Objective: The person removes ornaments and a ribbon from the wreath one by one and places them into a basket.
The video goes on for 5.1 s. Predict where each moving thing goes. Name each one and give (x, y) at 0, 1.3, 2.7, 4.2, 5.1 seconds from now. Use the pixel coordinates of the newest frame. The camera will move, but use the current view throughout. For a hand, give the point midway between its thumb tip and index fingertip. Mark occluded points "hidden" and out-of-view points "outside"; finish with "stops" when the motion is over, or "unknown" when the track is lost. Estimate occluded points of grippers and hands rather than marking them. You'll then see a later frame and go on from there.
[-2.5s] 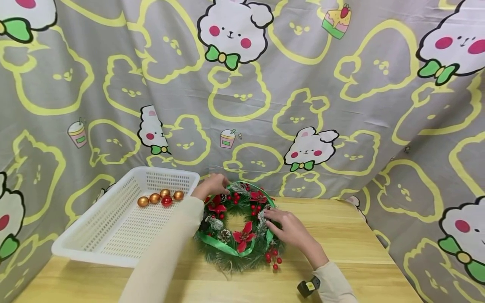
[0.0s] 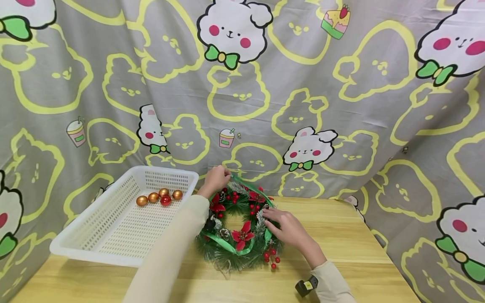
green ribbon: (226, 245) (225, 242) (212, 195) (208, 177) (189, 154)
left hand: (227, 179) (235, 174) (231, 149) (199, 117) (174, 99)

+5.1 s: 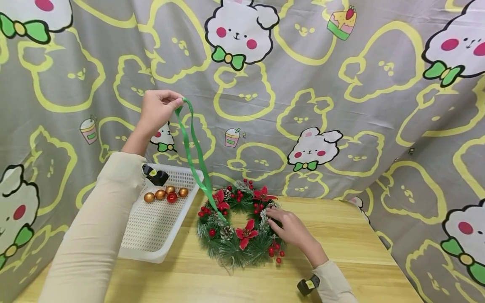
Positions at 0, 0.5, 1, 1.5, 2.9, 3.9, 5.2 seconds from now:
green ribbon: (196, 151) (183, 153) (156, 141) (141, 144) (157, 205) (151, 229) (165, 219)
left hand: (182, 99) (164, 90) (145, 80) (145, 83) (160, 141) (150, 183) (158, 205)

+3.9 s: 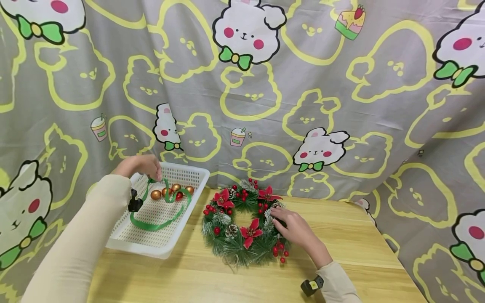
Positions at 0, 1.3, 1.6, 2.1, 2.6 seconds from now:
green ribbon: (158, 226) (171, 216) stops
left hand: (157, 181) (165, 202) (163, 205) (165, 205) (166, 200)

